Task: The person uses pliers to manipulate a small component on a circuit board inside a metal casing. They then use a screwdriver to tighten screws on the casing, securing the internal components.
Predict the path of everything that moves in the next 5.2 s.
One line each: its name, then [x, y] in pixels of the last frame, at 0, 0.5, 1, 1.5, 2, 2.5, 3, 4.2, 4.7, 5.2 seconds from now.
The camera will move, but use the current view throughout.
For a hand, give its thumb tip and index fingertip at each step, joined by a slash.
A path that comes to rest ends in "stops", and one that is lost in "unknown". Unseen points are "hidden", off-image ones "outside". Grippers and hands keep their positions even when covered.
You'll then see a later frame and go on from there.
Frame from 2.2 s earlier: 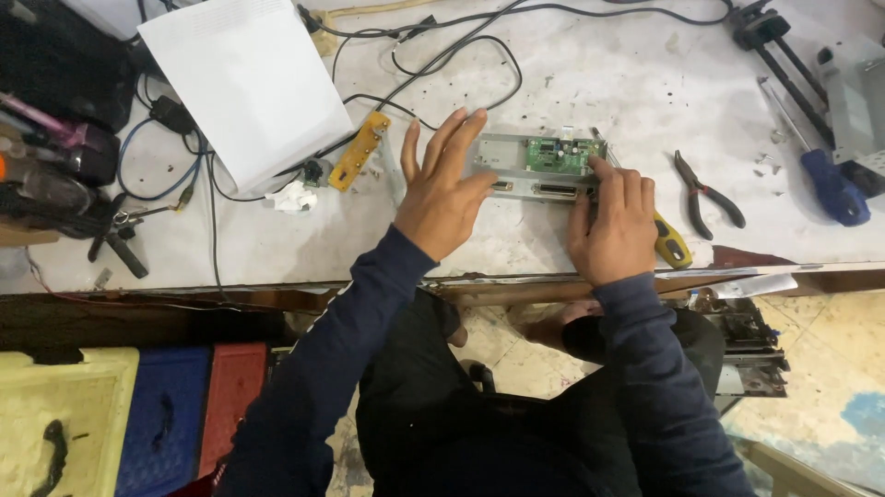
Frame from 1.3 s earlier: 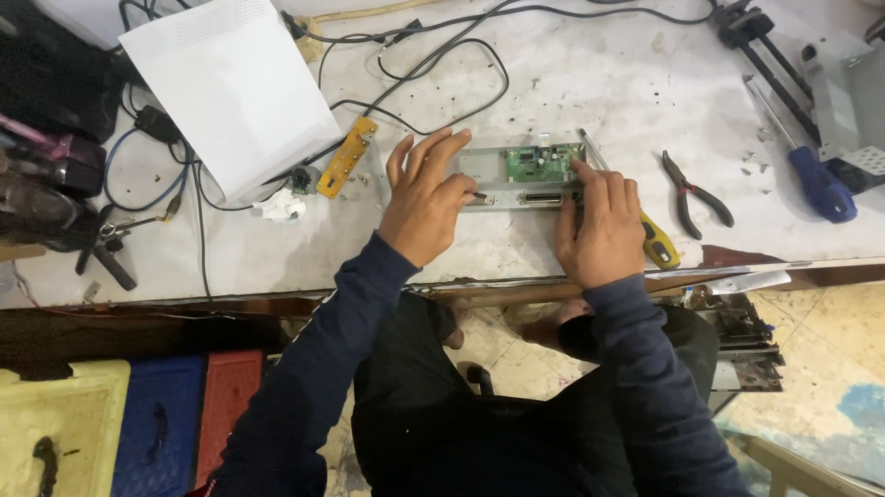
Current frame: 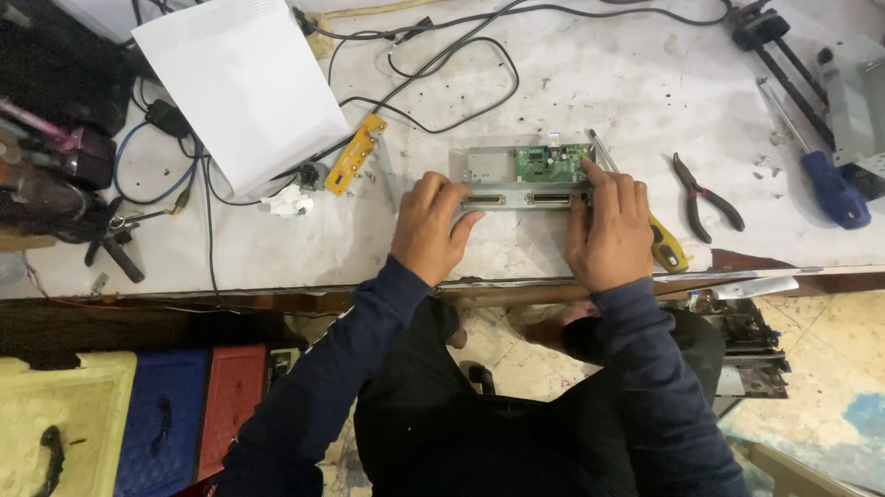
metal casing with green circuit board: [528, 177] [528, 177] [533, 174] [547, 166] [546, 166] [555, 164] [555, 166] [567, 163] stops
left hand: [479, 214]/[468, 197] [471, 204]/[470, 196] [474, 203]/[481, 195] [481, 206]/[483, 199] [484, 209]/[496, 201] [492, 208]/[455, 195] [503, 205]/[487, 198] [515, 208]/[496, 196] [524, 210]/[515, 211] [540, 220]/[536, 208]
right hand: [582, 202]/[585, 163] [582, 199]/[585, 162] [588, 199]/[592, 162] [600, 195]/[603, 165] [597, 196]/[598, 172] [609, 196]/[611, 181] [617, 196]/[619, 181] [631, 195]/[633, 178] [625, 194]/[629, 186] [632, 195]/[645, 181]

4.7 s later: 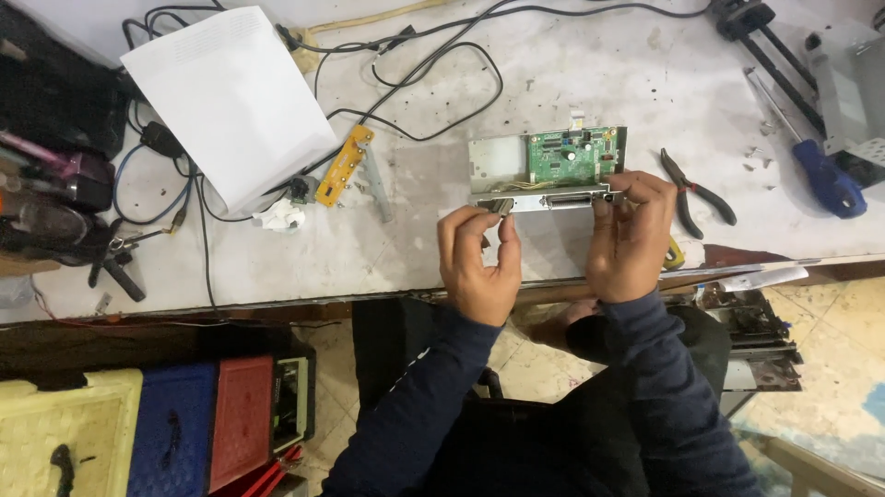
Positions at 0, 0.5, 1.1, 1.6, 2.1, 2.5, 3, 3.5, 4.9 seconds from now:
metal casing with green circuit board: [545, 168] [549, 169] [557, 158] [527, 173] [522, 174] [509, 170] [526, 171] [526, 174] [521, 161]
left hand: [506, 217]/[496, 219] [520, 227]/[514, 216] [528, 210]/[511, 173] [489, 206]/[475, 188] [482, 218]/[468, 194] [476, 218]/[460, 195] [506, 222]/[517, 208] [516, 239]/[527, 223] [517, 233]/[503, 218]
right hand: [607, 196]/[610, 188] [614, 197]/[627, 181] [620, 195]/[638, 177] [588, 205]/[603, 185] [583, 207]/[604, 179] [571, 208]/[604, 174] [591, 218]/[568, 203] [566, 216]/[569, 204] [583, 190]/[570, 182]

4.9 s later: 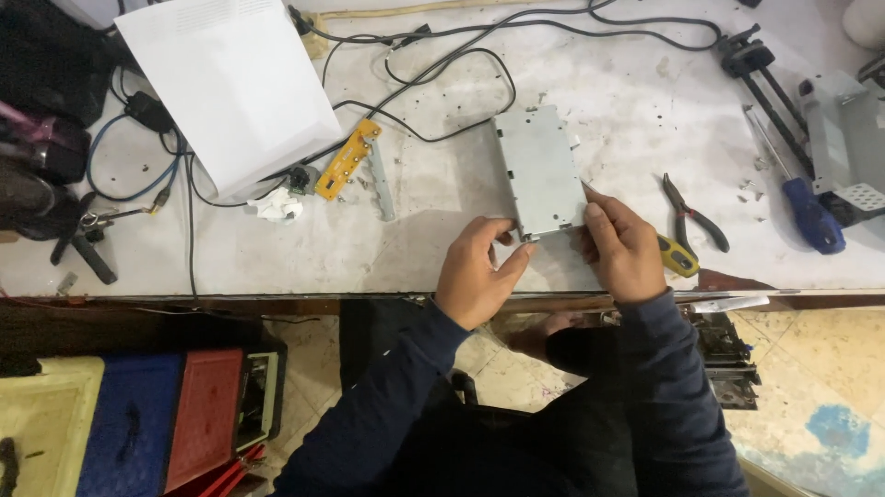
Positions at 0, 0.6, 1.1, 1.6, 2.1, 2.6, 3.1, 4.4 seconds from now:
metal casing with green circuit board: [538, 171] [532, 173] [533, 186] [533, 188] [547, 189] [553, 182] [548, 188] [498, 215]
left hand: [529, 243]/[514, 226] [521, 252]/[506, 239] [528, 269]/[516, 248] [512, 252]/[507, 229] [517, 251]/[509, 230] [515, 253]/[507, 233] [532, 244]/[519, 228] [476, 257]/[484, 235]
right hand: [596, 206]/[582, 196] [573, 239]/[584, 194] [571, 247]/[580, 228] [580, 236]/[584, 230] [587, 228]/[599, 219] [606, 209]/[613, 206] [585, 225]/[604, 214] [581, 257]/[591, 245]

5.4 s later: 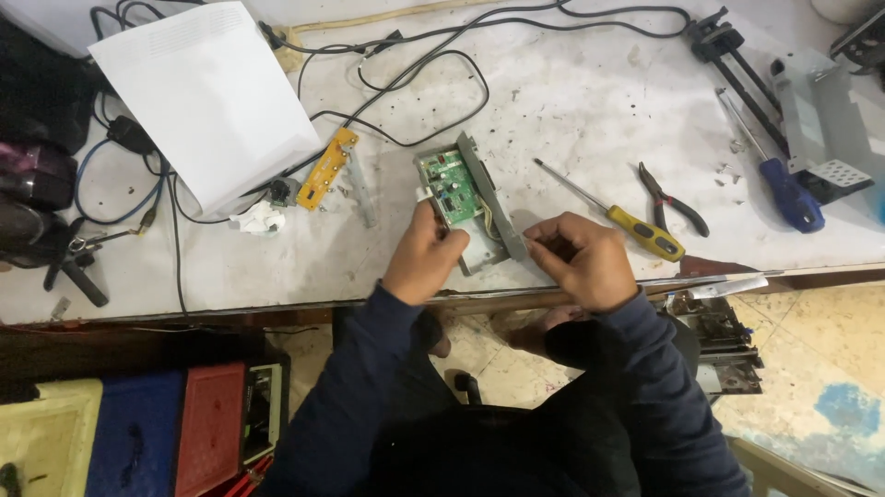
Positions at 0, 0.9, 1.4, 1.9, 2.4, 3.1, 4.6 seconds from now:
yellow-handled screwdriver: [640, 231] [640, 231] [640, 231] [640, 231] [640, 231] [640, 231] [681, 180]
left hand: [457, 237]/[455, 219] [514, 260]/[476, 210] [500, 265]/[482, 210] [489, 235]/[487, 206] [470, 232]/[479, 203] [531, 265]/[451, 216] [472, 231]/[436, 158]
right hand: [527, 246]/[532, 237] [521, 244]/[525, 239] [517, 255]/[523, 242] [517, 241]/[514, 239] [523, 246]/[527, 219] [544, 231]/[545, 211] [681, 156]/[728, 112]

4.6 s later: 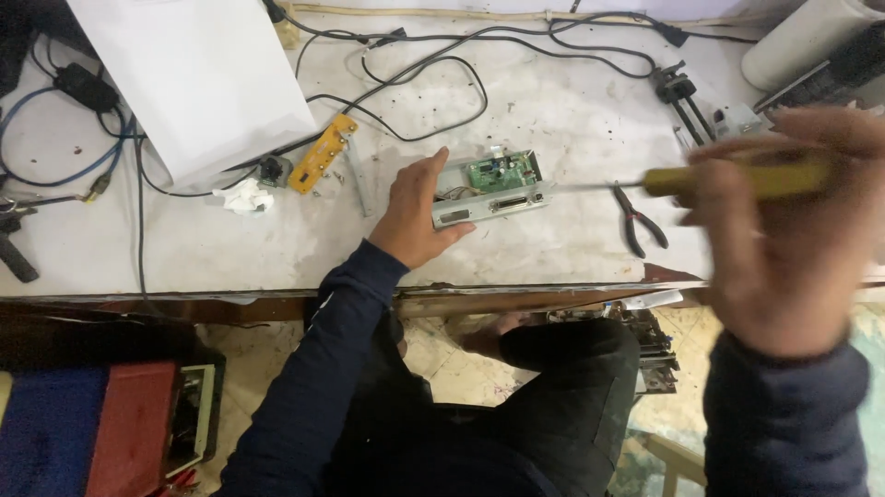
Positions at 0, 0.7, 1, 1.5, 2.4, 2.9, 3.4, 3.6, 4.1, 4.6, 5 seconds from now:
metal casing with green circuit board: [487, 191] [486, 188] [483, 190] [479, 189] [482, 192] [502, 202] stops
yellow-handled screwdriver: [719, 181] [557, 162] [544, 157] [533, 160] [525, 162] [522, 172] [531, 176] [539, 171] [528, 155] [541, 160] [537, 146]
left hand: [471, 226]/[445, 152] [470, 225]/[443, 152] [470, 226]/[441, 150] [468, 228]/[440, 153] [467, 249]/[438, 144] [298, 111]/[284, 35] outside [210, 9]/outside [487, 235]/[471, 161] [528, 204]/[523, 129] [531, 170]/[513, 157]
right hand: [724, 161]/[785, 126] [541, 160]/[562, 131] [497, 164]/[551, 143] [525, 136]/[558, 129] [516, 140]/[539, 121] [515, 125]/[546, 115] [520, 153]/[557, 141] [525, 157]/[557, 138] [515, 144]/[544, 144] [530, 161]/[553, 130] [511, 160]/[537, 134]

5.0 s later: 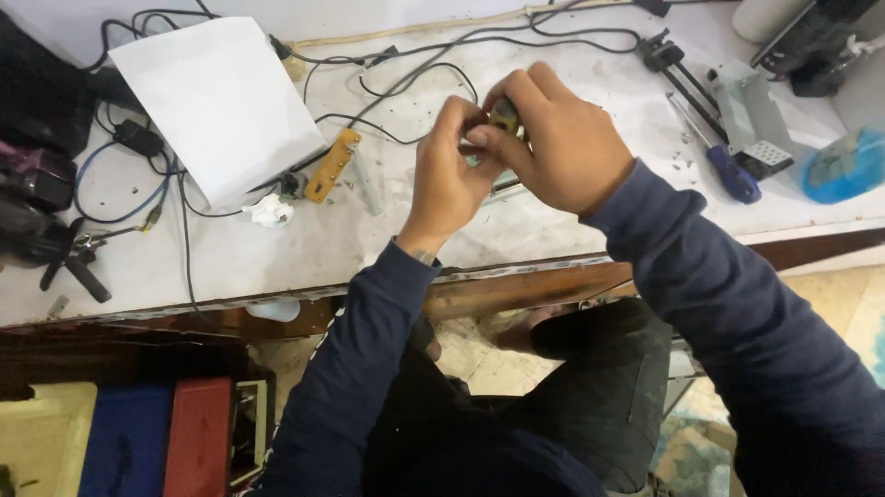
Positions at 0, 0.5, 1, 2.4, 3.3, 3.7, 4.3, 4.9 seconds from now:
left hand: [503, 143]/[482, 133] [515, 151]/[486, 152] [491, 148]/[474, 146] [493, 175]/[501, 172] [508, 165]/[504, 169] [495, 157]/[499, 172] [499, 171]/[501, 178] [495, 167]/[499, 162]
right hand: [477, 133]/[499, 107] [469, 142]/[473, 65] [466, 147]/[483, 63] [484, 121]/[512, 61] [513, 146]/[541, 96] [482, 152]/[499, 133] [496, 141]/[512, 111] [510, 140]/[547, 80]

